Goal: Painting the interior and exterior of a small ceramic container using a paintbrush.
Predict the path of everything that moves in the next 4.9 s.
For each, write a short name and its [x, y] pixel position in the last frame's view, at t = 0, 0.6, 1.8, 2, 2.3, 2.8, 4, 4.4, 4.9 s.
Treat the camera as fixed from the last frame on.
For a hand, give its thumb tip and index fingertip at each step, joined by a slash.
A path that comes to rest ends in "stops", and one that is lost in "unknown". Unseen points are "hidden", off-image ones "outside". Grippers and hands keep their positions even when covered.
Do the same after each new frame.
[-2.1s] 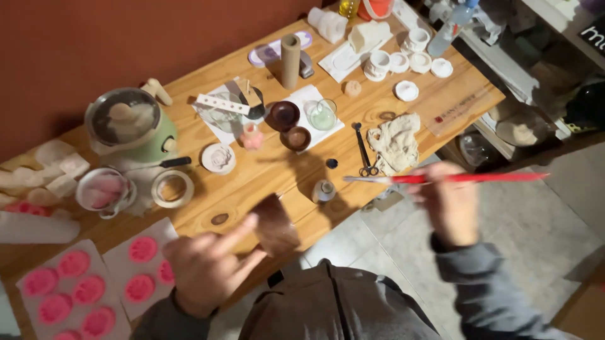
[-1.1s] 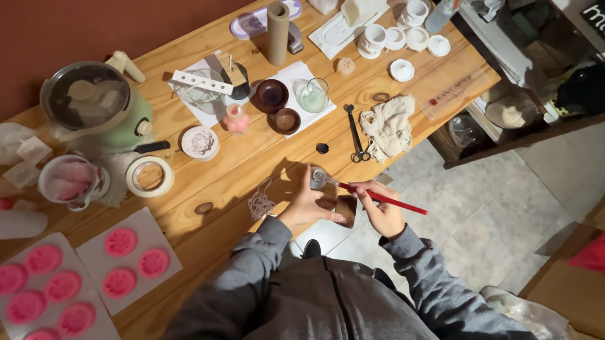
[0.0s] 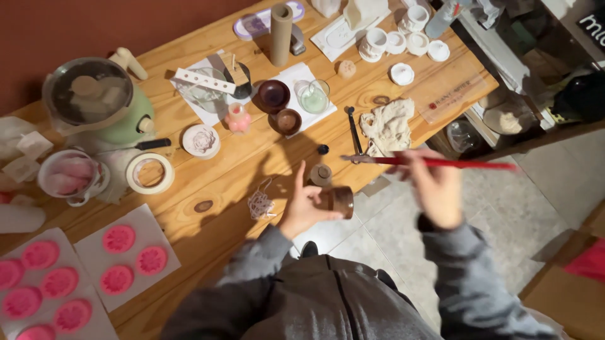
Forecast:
small brown ceramic cup: [337, 202] [324, 217] [320, 200] [321, 199] [324, 197] [332, 188] [338, 200] [340, 199] [340, 193]
red-handled paintbrush: [428, 162] [502, 276] [468, 297] [454, 319] [439, 304] [442, 320] [434, 321] [431, 318] [488, 290]
left hand: [341, 219]/[302, 165] [304, 245]/[304, 254] [303, 213]/[282, 209] [309, 213]/[278, 196] [310, 210]/[287, 195] [313, 203]/[301, 197] [322, 226]/[292, 158] [329, 229]/[287, 150] [342, 221]/[287, 151]
right hand: [409, 159]/[402, 158] [445, 254]/[439, 246] [440, 275]/[433, 267] [437, 305]/[427, 298] [430, 294]/[425, 286] [433, 319]/[423, 305] [435, 328]/[424, 314] [431, 324]/[420, 314] [472, 277]/[460, 269]

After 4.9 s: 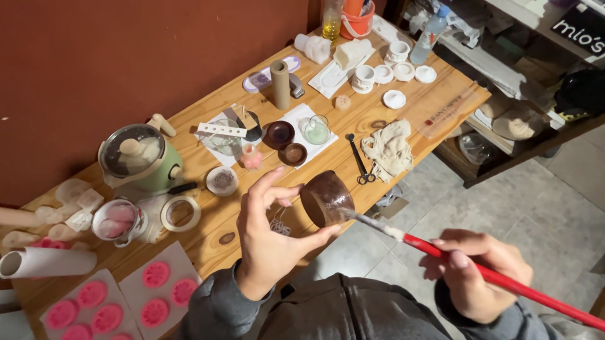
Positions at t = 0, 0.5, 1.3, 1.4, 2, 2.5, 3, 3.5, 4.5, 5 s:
small brown ceramic cup: [327, 199] [326, 198] [318, 190] [317, 190] [319, 182] [316, 180] [318, 185] [318, 185] [270, 224] [276, 208]
red-handled paintbrush: [470, 267] [460, 274] [405, 285] [409, 284] [392, 288] [393, 280] [418, 286] [413, 289] [470, 272] [439, 247]
left hand: [335, 224]/[278, 170] [332, 222]/[277, 169] [321, 216]/[275, 170] [319, 216]/[276, 170] [309, 199]/[290, 174] [302, 196]/[291, 177] [298, 200]/[294, 181] [297, 205]/[292, 182] [273, 215]/[315, 191] [272, 206]/[300, 181]
right hand: [453, 257]/[443, 252] [444, 259]/[435, 256] [407, 291]/[401, 280] [409, 286]/[403, 276] [386, 283]/[380, 272] [379, 272]/[378, 263] [414, 282]/[407, 273] [406, 289]/[405, 278] [460, 267]/[447, 257] [422, 232]/[405, 225]

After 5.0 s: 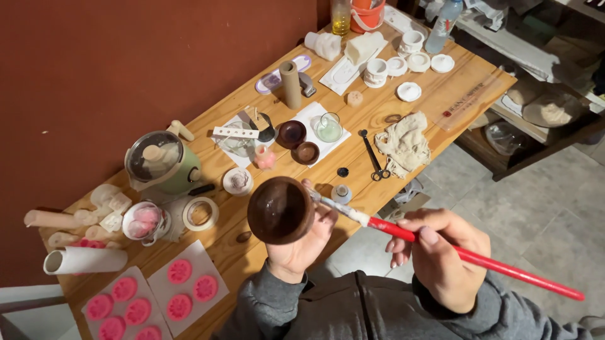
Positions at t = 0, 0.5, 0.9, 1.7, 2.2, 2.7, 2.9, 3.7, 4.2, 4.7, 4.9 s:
small brown ceramic cup: [281, 211] [279, 201] [301, 212] [315, 221] [307, 224] [310, 226] [301, 235] [311, 258] [310, 268] [312, 270] [314, 272]
red-handled paintbrush: [442, 247] [431, 254] [463, 275] [428, 284] [389, 292] [410, 278] [391, 291] [436, 294] [450, 291] [457, 297] [457, 303]
left hand: [277, 209]/[304, 184] [280, 219]/[295, 187] [286, 247]/[270, 177] [315, 252]/[272, 194] [281, 255]/[282, 184] [285, 254]/[288, 182] [277, 252]/[301, 190] [287, 256]/[309, 197] [286, 265]/[316, 202] [279, 269]/[316, 203] [289, 261]/[316, 202]
right hand: [425, 233]/[407, 225] [422, 243]/[404, 237] [464, 288]/[454, 277] [396, 269]/[401, 273] [398, 291]/[374, 283] [388, 289]/[392, 274] [386, 310]/[380, 296] [419, 299]/[400, 293] [442, 302]/[427, 308] [439, 310]/[422, 318] [437, 310]/[422, 321]

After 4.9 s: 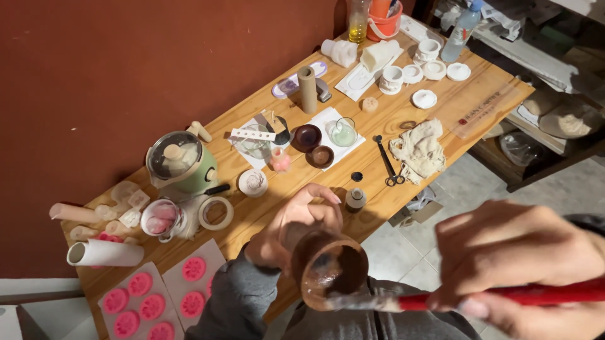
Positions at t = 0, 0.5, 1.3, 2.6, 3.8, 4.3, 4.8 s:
small brown ceramic cup: [330, 268] [334, 262] [331, 251] [332, 217] [335, 225] [334, 226] [341, 232]
red-handled paintbrush: [482, 298] [462, 320] [426, 312] [454, 283] [444, 278] [451, 282] [515, 204]
left hand: [306, 256]/[333, 201] [298, 273]/[333, 195] [295, 265]/[324, 189] [324, 250]/[303, 183] [333, 254]/[303, 198] [334, 252]/[297, 202] [323, 248]/[308, 258]
right hand: [462, 304]/[445, 315] [433, 323]/[422, 320] [425, 322]/[424, 319] [427, 268]/[435, 276] [429, 271]/[453, 279] [435, 293]/[444, 285] [527, 182]/[501, 191]

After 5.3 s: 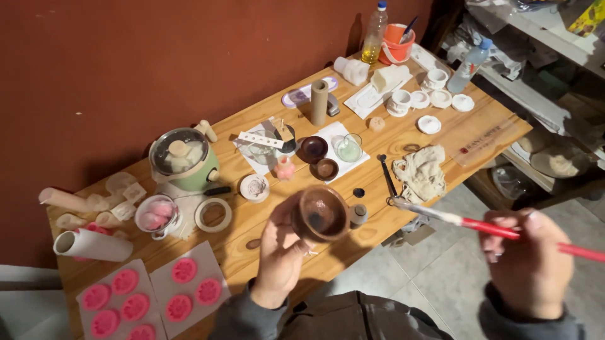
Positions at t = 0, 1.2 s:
small brown ceramic cup: [320, 213] [338, 234]
red-handled paintbrush: [511, 234] [427, 264]
left hand: [314, 245]/[303, 194] [320, 251]/[323, 239]
right hand: [532, 222]/[505, 230] [387, 243]/[390, 261]

